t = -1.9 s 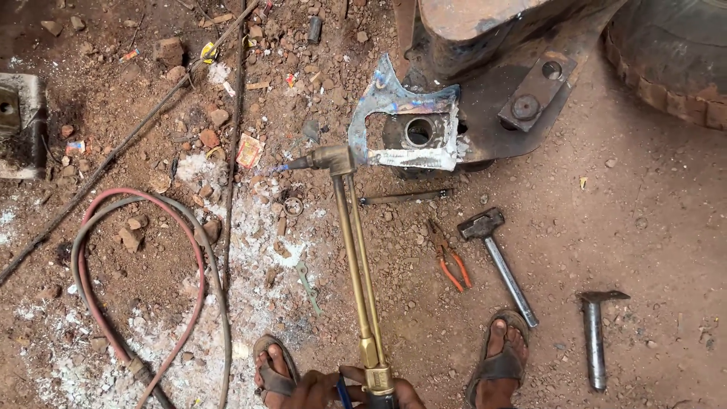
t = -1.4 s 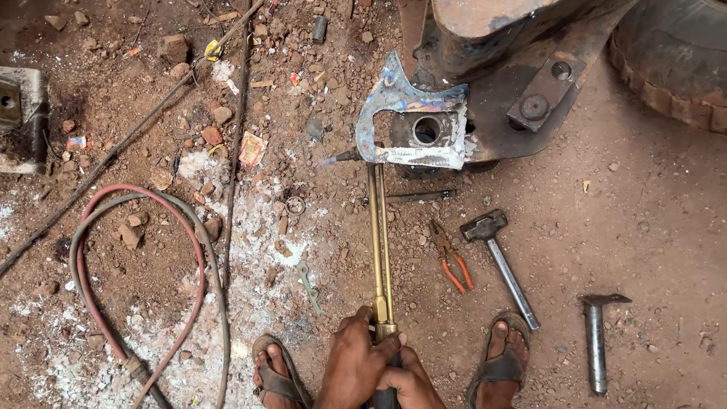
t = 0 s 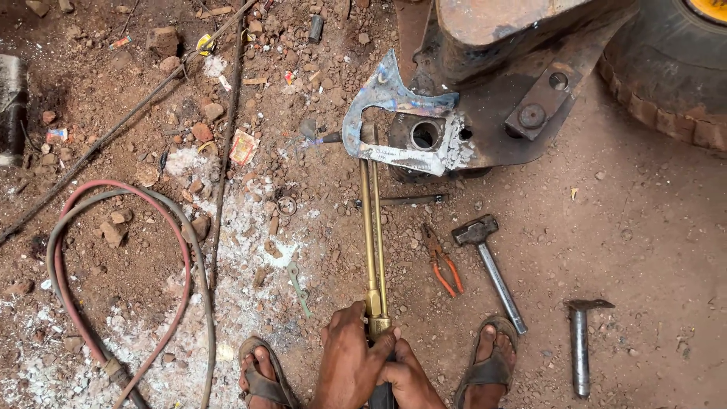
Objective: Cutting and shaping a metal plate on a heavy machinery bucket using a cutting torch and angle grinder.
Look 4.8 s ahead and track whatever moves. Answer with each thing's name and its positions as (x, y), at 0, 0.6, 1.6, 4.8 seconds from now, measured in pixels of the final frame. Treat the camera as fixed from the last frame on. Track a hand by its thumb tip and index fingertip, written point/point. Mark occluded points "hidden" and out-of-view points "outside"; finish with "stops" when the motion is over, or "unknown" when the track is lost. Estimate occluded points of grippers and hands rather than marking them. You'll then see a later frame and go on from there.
brass cutting torch: (375, 259) (382, 270) (377, 267) (408, 268)
orange-handled pliers: (441, 260) (441, 260) (441, 260) (345, 228)
blue and white cut metal plate: (399, 118) (399, 118) (399, 118) (387, 133)
left hand: (395, 334)/(368, 314) (404, 349)/(383, 327) (402, 347)/(381, 327) (351, 262)/(355, 259)
right hand: (382, 370)/(374, 339) (383, 395)/(387, 396) (390, 382)/(375, 345) (423, 369)/(389, 334)

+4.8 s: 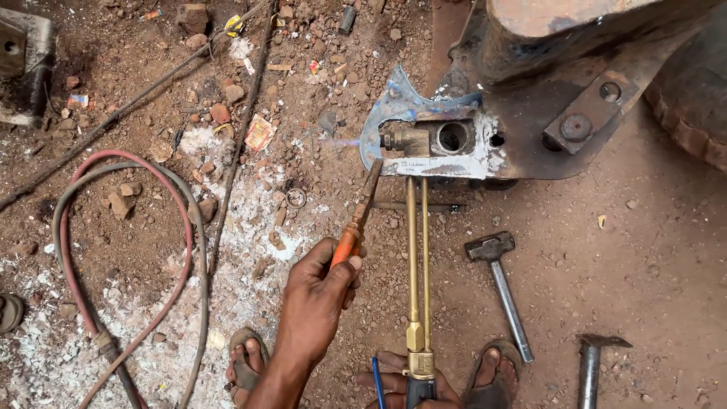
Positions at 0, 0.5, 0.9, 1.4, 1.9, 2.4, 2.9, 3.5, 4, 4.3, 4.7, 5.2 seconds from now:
brass cutting torch: (418, 278) (430, 283) (440, 287) (454, 293) (447, 273) (449, 269) stops
orange-handled pliers: (356, 227) (334, 220) (352, 237) (347, 227) (340, 220) (340, 219) stops
blue and white cut metal plate: (417, 127) (393, 122) (399, 133) (397, 126) (393, 121) (393, 120) stops
left hand: (358, 265)/(363, 263) (339, 256)/(341, 265) (355, 272)/(325, 239) (351, 260)/(348, 246) (339, 256)/(340, 243) (339, 253)/(338, 239) (340, 248)/(339, 240) stops

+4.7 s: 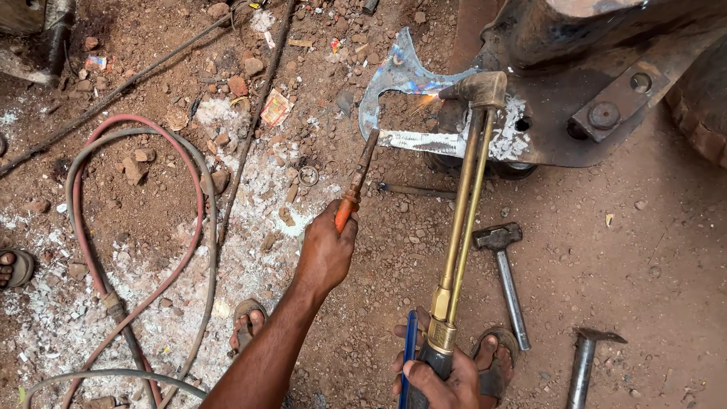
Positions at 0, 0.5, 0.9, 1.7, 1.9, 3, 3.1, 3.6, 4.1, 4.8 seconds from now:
brass cutting torch: (459, 245) (457, 245) (456, 244) (454, 242) (453, 241) (448, 239) (448, 239) (445, 239) stops

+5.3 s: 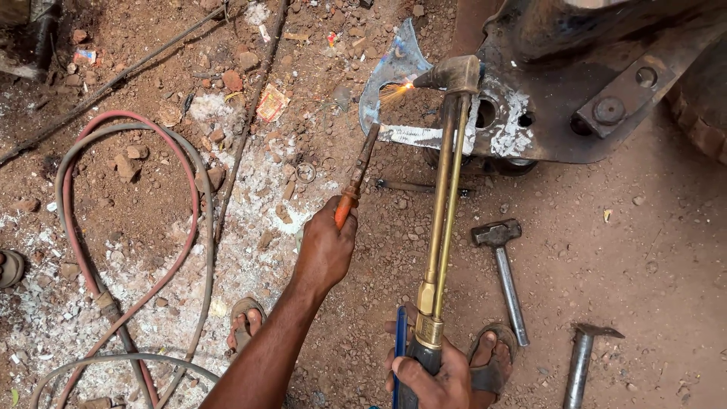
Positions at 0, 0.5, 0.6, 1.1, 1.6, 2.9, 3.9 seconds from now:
brass cutting torch: (441, 237) (439, 236) (439, 236) (436, 235) (432, 234) (686, 344) (597, 258)
orange-handled pliers: (352, 186) (353, 187) (353, 186) (352, 185) (352, 185) (393, 197) (412, 209)
blue and white cut metal plate: (413, 91) (414, 91) (414, 90) (413, 91) (413, 90) (482, 114) (507, 148)
left hand: (352, 213)/(351, 205) (354, 214)/(353, 207) (353, 213)/(352, 208) (353, 211)/(352, 206) (352, 213)/(353, 207) (391, 228)/(389, 229) (411, 215)/(401, 209)
right hand: (404, 351)/(411, 313) (403, 349)/(410, 310) (402, 350)/(411, 308) (400, 348)/(408, 308) (398, 351)/(404, 307) (584, 401)/(567, 356) (526, 294)/(524, 273)

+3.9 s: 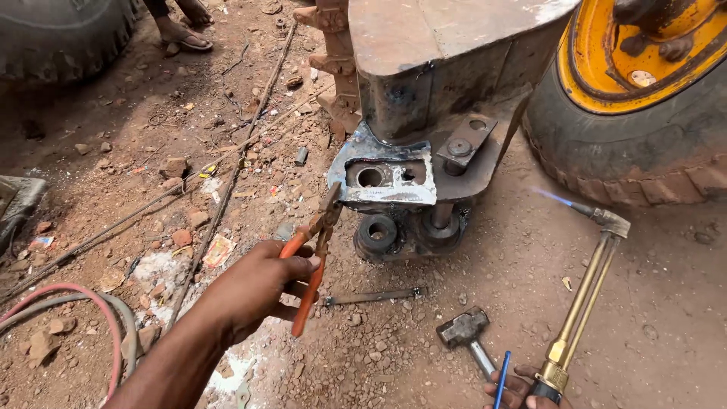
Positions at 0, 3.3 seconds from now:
orange-handled pliers: (315, 250) (410, 251)
left hand: (310, 251)/(307, 258) (424, 296)/(386, 266)

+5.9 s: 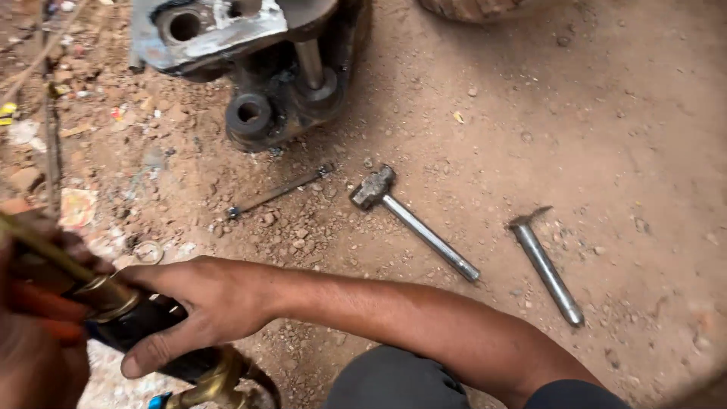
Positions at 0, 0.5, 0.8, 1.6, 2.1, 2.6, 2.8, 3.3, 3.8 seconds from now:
brass cutting torch: (74, 273) outside outside hidden outside outside outside outside outside
orange-handled pliers: (34, 304) outside outside hidden outside outside outside outside outside
steel pin with flat end tab: (548, 270) (533, 278) (533, 249) outside outside outside outside outside outside
right hand: (141, 343)/(139, 298) (513, 234)/(509, 225) (520, 227)/(514, 223) outside outside outside outside outside outside

